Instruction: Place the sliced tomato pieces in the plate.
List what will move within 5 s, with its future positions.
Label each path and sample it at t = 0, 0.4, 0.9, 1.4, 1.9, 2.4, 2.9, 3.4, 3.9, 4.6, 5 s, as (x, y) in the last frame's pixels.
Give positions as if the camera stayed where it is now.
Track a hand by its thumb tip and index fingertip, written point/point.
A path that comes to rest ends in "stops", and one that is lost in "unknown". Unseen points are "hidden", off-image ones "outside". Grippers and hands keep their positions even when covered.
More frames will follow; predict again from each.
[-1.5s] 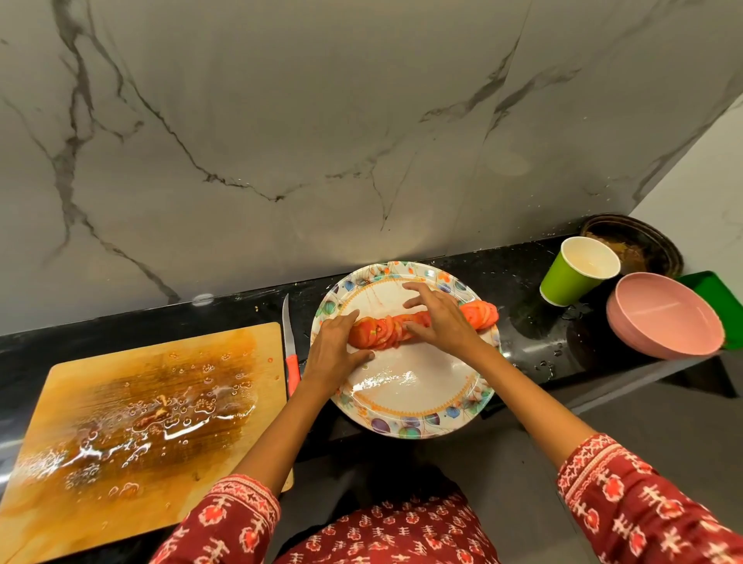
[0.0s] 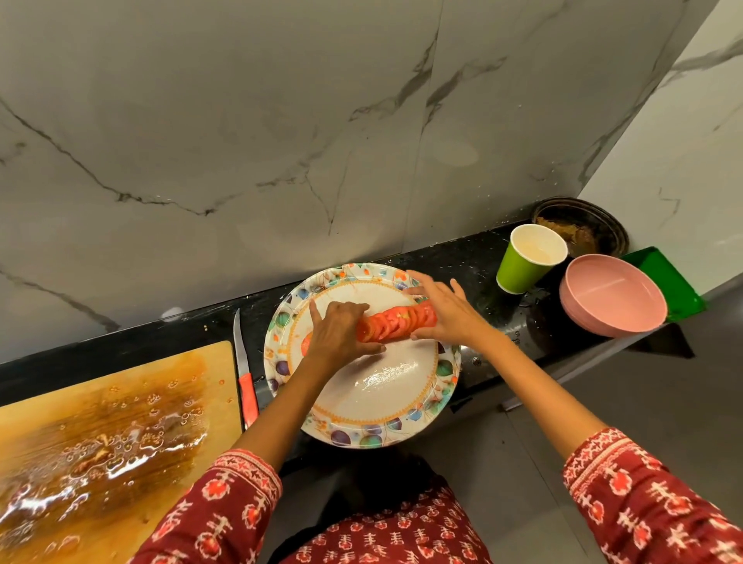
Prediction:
left hand: (385, 344)/(368, 304) (409, 330)/(397, 300) (430, 326)/(419, 296) (443, 318)/(427, 294) (442, 324)/(427, 289) (349, 363)/(323, 314) (320, 372)/(297, 326) (292, 371)/(287, 337) (298, 357)/(289, 339) (309, 341)/(308, 316) (301, 343)/(300, 315)
right hand: (408, 336)/(408, 271) (430, 327)/(428, 270) (431, 331)/(430, 270) (440, 324)/(442, 266) (442, 323)/(444, 269) (419, 333)/(424, 280) (378, 335)/(378, 291) (308, 357)/(294, 329) (308, 337)/(295, 314) (324, 323)/(317, 311) (323, 320)/(314, 309)

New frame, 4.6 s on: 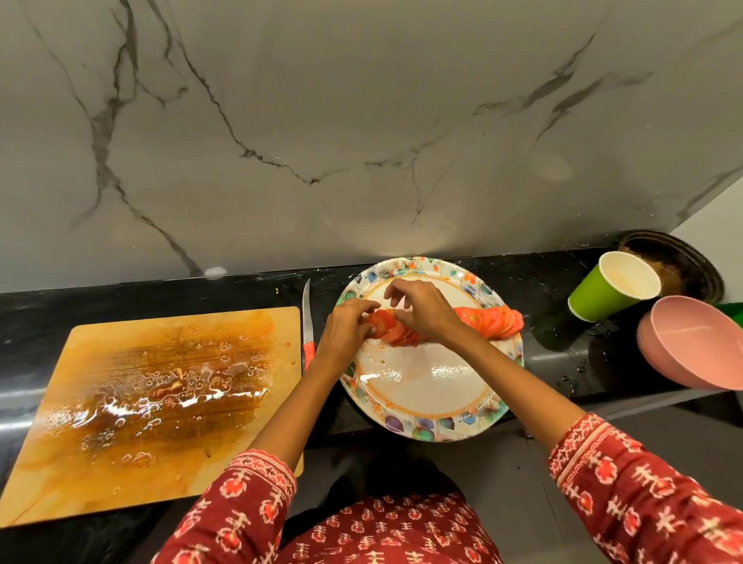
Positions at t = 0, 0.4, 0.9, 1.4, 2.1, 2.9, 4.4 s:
left hand: (374, 325)/(377, 300) (366, 325)/(370, 297) (377, 325)/(370, 297) (395, 344)/(381, 302) (367, 342)/(368, 317) (392, 344)/(380, 300) (384, 320)/(379, 303)
right hand: (391, 310)/(387, 297) (392, 307)/(385, 295) (396, 313)/(392, 309) (403, 299)/(399, 293) (405, 308)/(400, 298) (418, 293)/(417, 290) (419, 333)/(415, 293)

